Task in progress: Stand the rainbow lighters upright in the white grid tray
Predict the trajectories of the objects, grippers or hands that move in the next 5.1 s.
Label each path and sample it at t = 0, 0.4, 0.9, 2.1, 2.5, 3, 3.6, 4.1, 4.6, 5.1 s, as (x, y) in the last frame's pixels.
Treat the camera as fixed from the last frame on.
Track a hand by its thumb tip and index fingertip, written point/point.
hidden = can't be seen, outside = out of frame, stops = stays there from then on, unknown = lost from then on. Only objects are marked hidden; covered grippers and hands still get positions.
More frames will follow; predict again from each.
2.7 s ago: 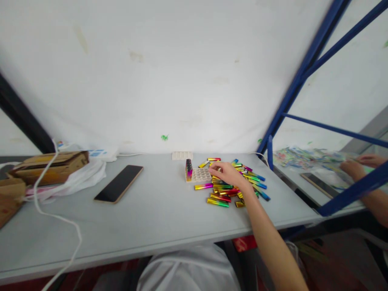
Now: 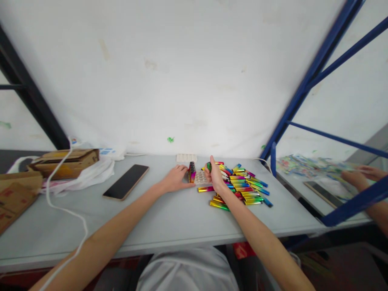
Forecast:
green-gold lighter: (208, 168) (207, 168) (200, 172) (194, 167) stops
magenta-gold lighter: (206, 189) (206, 189) (206, 189) (206, 189) (206, 189) (207, 168) (207, 166) (210, 168) (201, 175) (198, 172)
right hand: (209, 154)/(209, 170) (208, 157)/(209, 172) (198, 164)/(199, 168) (201, 173)/(200, 168) (208, 193)/(210, 189) (206, 169)/(206, 168) (200, 163)/(200, 171) (203, 165)/(205, 172) (198, 167)/(201, 175) (196, 171)/(198, 174)

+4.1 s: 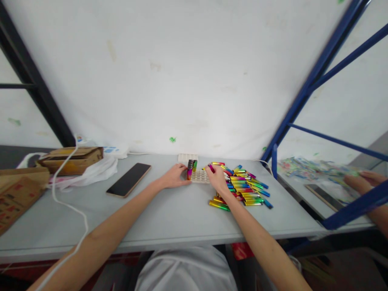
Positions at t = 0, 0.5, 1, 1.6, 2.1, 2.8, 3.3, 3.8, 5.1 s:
magenta-gold lighter: (211, 168) (201, 174) (199, 172) (197, 169) (197, 169) (197, 169) (197, 169) (197, 169) hidden
blue-gold lighter: hidden hidden hidden hidden hidden hidden (209, 165) (206, 169) (197, 171)
right hand: (204, 165)/(206, 172) (199, 167)/(202, 175) (197, 170)/(199, 174) (198, 171)/(198, 172) (210, 171)/(211, 175) (220, 170)/(216, 170) (207, 156)/(206, 163) (203, 160)/(202, 173) (196, 169)/(198, 173)

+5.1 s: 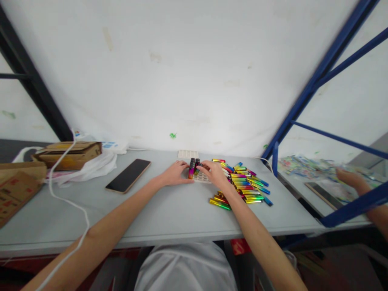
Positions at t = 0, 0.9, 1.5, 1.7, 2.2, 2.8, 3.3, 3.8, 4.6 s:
red-gold lighter: hidden (234, 191) (224, 163) (215, 154) (209, 165) (209, 164) (199, 171) stops
right hand: (196, 166)/(198, 169) (229, 193)/(226, 191) (223, 163)/(220, 161) (215, 153)/(214, 153) (209, 153)/(205, 164) (202, 161)/(206, 170) (198, 163)/(204, 173) (193, 170)/(199, 171) (208, 177)/(210, 179)

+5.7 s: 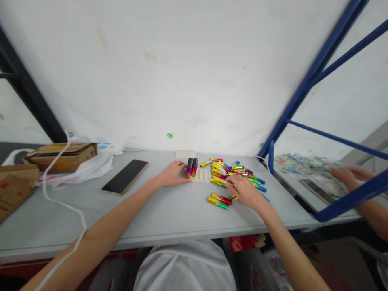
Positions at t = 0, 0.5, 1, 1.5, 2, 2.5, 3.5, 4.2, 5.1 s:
silver-gold lighter: (230, 184) (211, 158) (205, 166) (205, 165) (198, 174) (195, 174) (193, 171) (192, 172) (192, 175)
silver-gold lighter: hidden hidden hidden hidden hidden hidden hidden (220, 163) (209, 162)
left hand: (191, 180)/(188, 169) (190, 180)/(188, 169) (191, 181)/(188, 170) (191, 181)/(188, 170) (191, 181)/(188, 170) (191, 181)/(188, 170) (191, 181)/(188, 170) (193, 182)/(186, 174) (193, 185)/(186, 177)
right hand: (227, 184)/(225, 183) (210, 149)/(209, 155) (201, 155)/(201, 169) (206, 154)/(200, 169) (192, 168)/(196, 169) (190, 171)/(197, 173) (217, 165)/(219, 165) (217, 164)/(217, 164) (210, 154)/(205, 155)

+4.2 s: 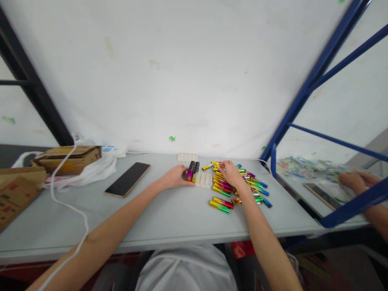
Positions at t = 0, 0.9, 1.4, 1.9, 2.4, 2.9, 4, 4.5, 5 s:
silver-gold lighter: (222, 167) (211, 165) (216, 166) (208, 164) (203, 171) stops
gold gradient lighter: (207, 167) (207, 167) (207, 167) (207, 167) (207, 167) (207, 167) (216, 158) (214, 164) (215, 164)
right hand: (219, 168)/(219, 168) (212, 157)/(208, 158) (209, 161)/(214, 172) (206, 162)/(205, 169) (201, 168)/(205, 174) (211, 165)/(206, 165) (213, 158)/(213, 157) (214, 155)/(209, 162) (208, 162)/(213, 173)

